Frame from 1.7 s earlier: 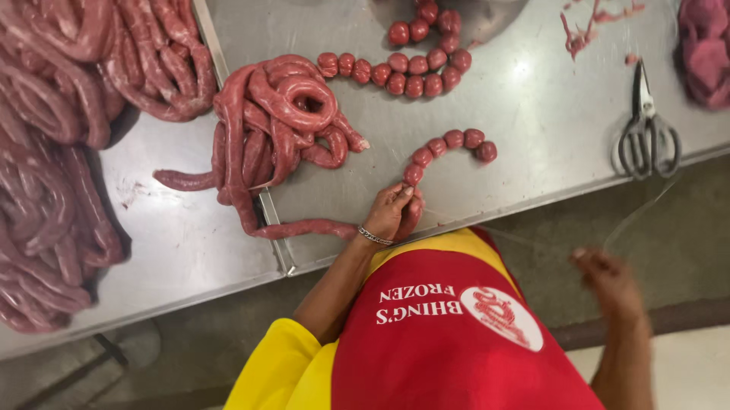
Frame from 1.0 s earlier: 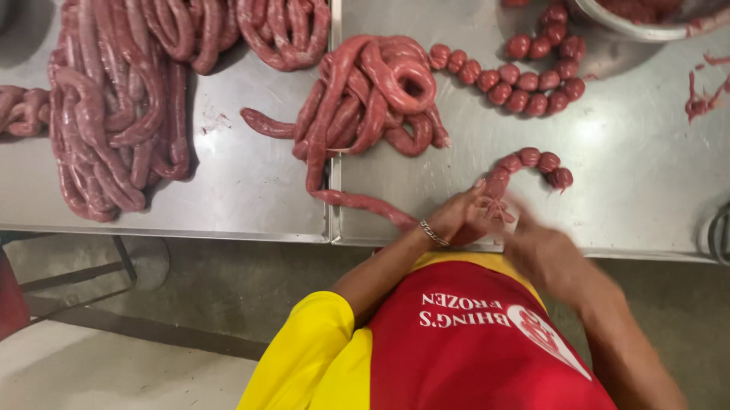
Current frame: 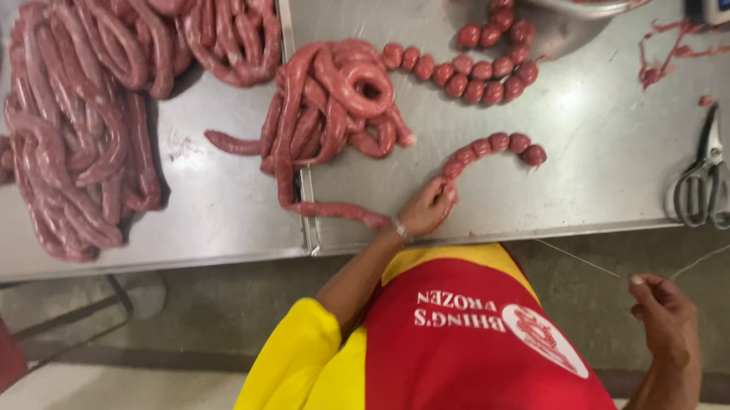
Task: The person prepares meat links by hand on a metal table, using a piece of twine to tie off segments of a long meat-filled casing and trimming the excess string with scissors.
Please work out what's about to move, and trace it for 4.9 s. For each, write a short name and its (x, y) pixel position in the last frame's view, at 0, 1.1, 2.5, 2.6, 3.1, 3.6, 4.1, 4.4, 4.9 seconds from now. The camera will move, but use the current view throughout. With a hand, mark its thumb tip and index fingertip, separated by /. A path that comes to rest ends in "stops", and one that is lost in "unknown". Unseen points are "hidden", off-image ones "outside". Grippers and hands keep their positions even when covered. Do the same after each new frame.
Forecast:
long meat-filled casing: (336, 211) (366, 203) (335, 195) (343, 189) (344, 194) (342, 194) (334, 184) (335, 186) (341, 187)
chain of tied sausage links: (497, 142) (574, 134) (556, 144) (567, 140) (544, 154) (538, 145) (541, 143) (535, 141) (516, 150)
thin white twine: (582, 260) hidden (516, 282) (665, 322) (627, 304) (589, 286) (561, 282) (644, 206) (624, 266)
left hand: (451, 193)/(451, 191) (494, 215)/(475, 181) (471, 164)/(477, 185) (467, 164)/(477, 182) (463, 185)/(463, 198) (465, 176)/(463, 193) (443, 162)/(459, 178) (450, 184)/(450, 192) (458, 185)/(447, 202)
right hand: (629, 282)/(630, 288) (606, 169)/(635, 113) (558, 331)/(553, 332) (589, 322)/(582, 321) (474, 209)/(457, 186) (641, 335)/(642, 325) (611, 320)/(603, 321) (541, 175)/(560, 151) (645, 288)/(635, 270)

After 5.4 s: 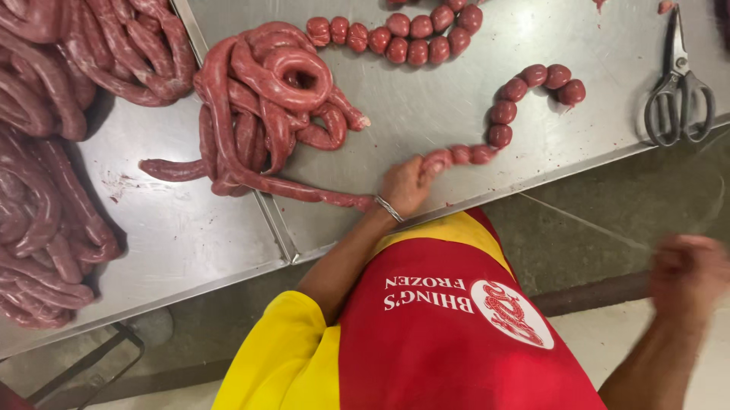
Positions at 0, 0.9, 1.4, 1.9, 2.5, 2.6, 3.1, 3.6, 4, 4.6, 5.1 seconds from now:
long meat-filled casing: (314, 195) (299, 202) (302, 191) (295, 191) (299, 190) (296, 191) (285, 195) (290, 187) (292, 189) (290, 200) (302, 185)
chain of tied sausage links: (503, 113) (496, 131) (478, 90) (474, 84) (446, 96) (467, 84) (469, 84) (460, 81) (447, 98) (454, 104) (447, 88)
thin white twine: (587, 222) (630, 192) (659, 172) (652, 170) (641, 168) (580, 193) (557, 214) (587, 168) (634, 186) (563, 229) (508, 206)
left hand: (439, 164)/(426, 168) (426, 179)/(427, 186) (403, 159)/(406, 167) (405, 162)/(413, 169) (398, 160)/(408, 180) (398, 162)/(407, 177) (391, 163)/(397, 156) (390, 160)/(398, 171) (390, 162)/(399, 181) (392, 176)/(387, 174) (397, 185)/(401, 187)
right hand: (631, 247)/(625, 248) (469, 192)/(472, 162) (710, 183)/(696, 188) (526, 112)/(545, 66) (617, 198)/(605, 198) (614, 212)/(605, 215) (622, 228)/(613, 230) (401, 185)/(390, 153) (593, 219)/(584, 210) (621, 232)/(611, 230) (540, 85)/(550, 27)

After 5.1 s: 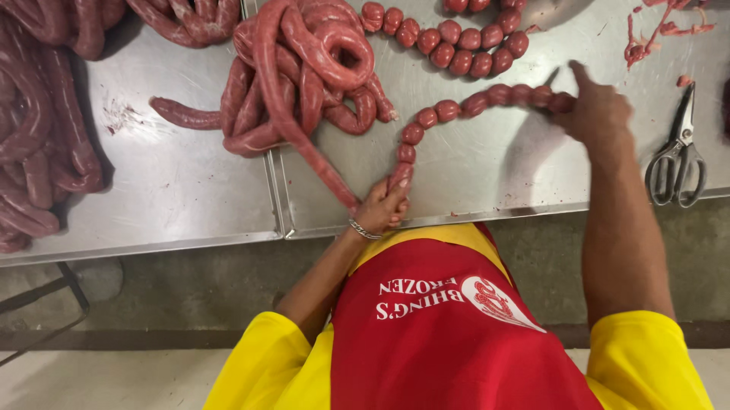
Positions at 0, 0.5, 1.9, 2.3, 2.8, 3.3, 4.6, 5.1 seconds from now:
chain of tied sausage links: (474, 105) (508, 110) (485, 117) (481, 113) (488, 109) (494, 109) (484, 114) (490, 113)
thin white twine: (501, 227) (451, 181) hidden hidden (600, 204) (600, 239) (445, 199) (519, 246)
left hand: (408, 181)/(409, 186) (419, 169)/(425, 186) (402, 174)/(403, 184) (399, 173)/(408, 173) (406, 172)/(410, 176) (405, 169)/(407, 183) (394, 173)/(398, 183) (390, 164)/(387, 173)
right hand: (552, 126)/(573, 79) (470, 212)/(457, 191) (554, 131)/(580, 87) (555, 98)/(577, 56) (424, 202)/(400, 178) (570, 281)/(565, 279) (538, 236)/(530, 218) (567, 299)/(566, 303)

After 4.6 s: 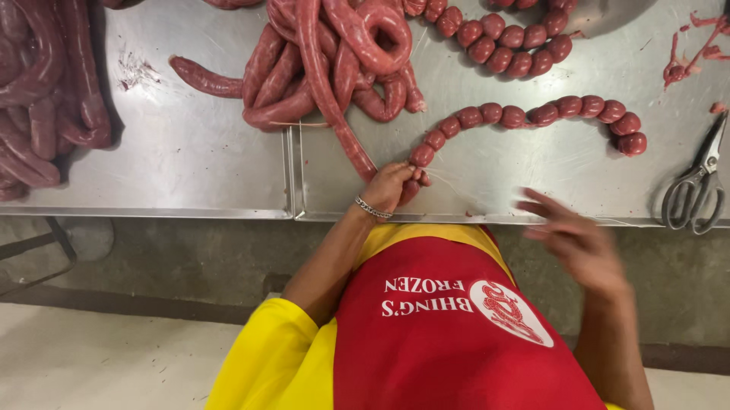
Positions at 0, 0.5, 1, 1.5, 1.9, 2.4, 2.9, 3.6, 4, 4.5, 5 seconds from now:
black-handled scissors: (704, 174) (704, 174) (704, 174) (704, 174) (704, 174) (704, 174) (704, 174) (501, 221) (454, 202) (687, 194) (700, 177)
chain of tied sausage links: (513, 116) (519, 115) (521, 113) (505, 114) (506, 113) (510, 119) (526, 125) (509, 120) stops
thin white twine: (468, 196) (528, 253) (513, 239) (497, 224) (482, 210) (669, 322) (456, 198) (445, 197) (428, 205) (433, 197) hidden
left hand: (413, 165)/(416, 176) (411, 156)/(408, 164) (439, 184)/(438, 193) (417, 159)/(424, 178) (420, 153)/(431, 156) (416, 147)/(419, 155) (424, 158)/(431, 151) (407, 163)/(416, 168) (404, 169)/(411, 177) (400, 167)/(409, 171) (423, 204)/(430, 204)
right hand: (558, 243)/(553, 224) (567, 310)/(565, 314) (628, 194)/(665, 156) (475, 176)/(473, 127) (548, 266)/(535, 254) (587, 321)/(584, 327) (685, 232)/(712, 228) (527, 265)/(496, 230) (466, 230)/(464, 222) (666, 223)/(674, 223) (521, 150)/(534, 112)

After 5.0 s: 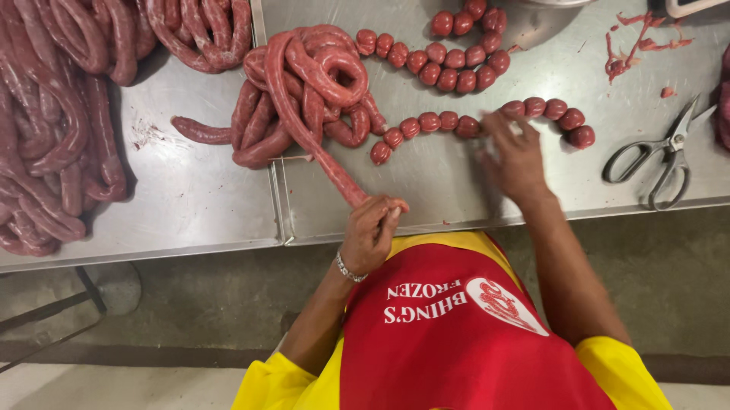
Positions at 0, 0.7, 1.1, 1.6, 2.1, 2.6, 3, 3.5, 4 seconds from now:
long meat-filled casing: (325, 162) (347, 159) (343, 155) (327, 133) (344, 150) (347, 149) stops
chain of tied sausage links: (469, 128) outside hidden hidden hidden hidden hidden hidden hidden
thin white twine: hidden hidden (477, 225) (458, 178) (513, 246) (420, 180) (414, 185) (435, 212) (422, 193)
left hand: (393, 208)/(401, 208) (409, 215)/(416, 215) (412, 208)/(420, 209) (380, 177)/(391, 174) (402, 177)/(408, 186) (435, 196)/(432, 171) (417, 189)/(420, 168) (419, 183)/(426, 182) (420, 185)/(424, 175)
right hand: (489, 154)/(491, 118) outside (676, 99)/(717, 32) (518, 207)/(507, 206) (574, 222)/(580, 231) (429, 193)/(428, 181) (432, 184)/(435, 186) (472, 220)/(482, 223) (425, 190)/(424, 180)

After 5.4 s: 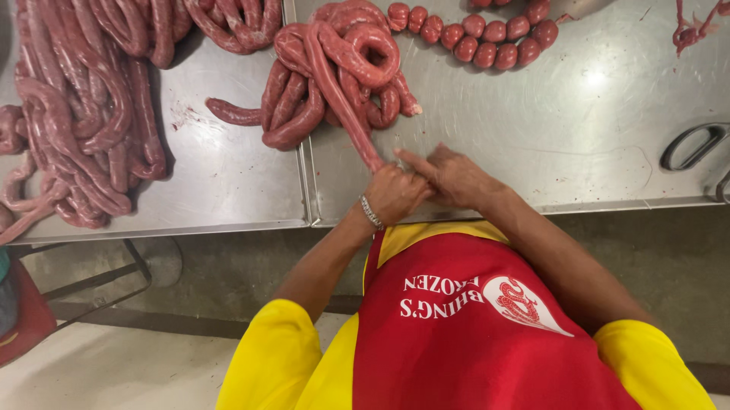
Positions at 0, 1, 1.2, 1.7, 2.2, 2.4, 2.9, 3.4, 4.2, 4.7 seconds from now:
long meat-filled casing: (365, 148) (431, 179) (417, 200) (417, 196) (452, 170) (455, 178) (433, 182) (423, 172) (442, 192) (461, 184)
left hand: (432, 196)/(420, 186) (418, 209)/(398, 201) (416, 217)/(398, 216) (387, 214)/(373, 203) (329, 212)/(305, 191) (338, 231)/(319, 214) (365, 231)/(352, 226) (355, 225)/(350, 224) (337, 213)/(331, 212) (364, 213)/(352, 196)
right hand: (422, 196)/(405, 152) (483, 186)/(471, 138) (418, 215)/(394, 179) (436, 189)/(439, 178) (494, 167)/(507, 166) (493, 171)/(503, 166) (442, 207)/(427, 148) (361, 224)/(358, 212) (426, 198)/(429, 186) (423, 208)/(415, 167)

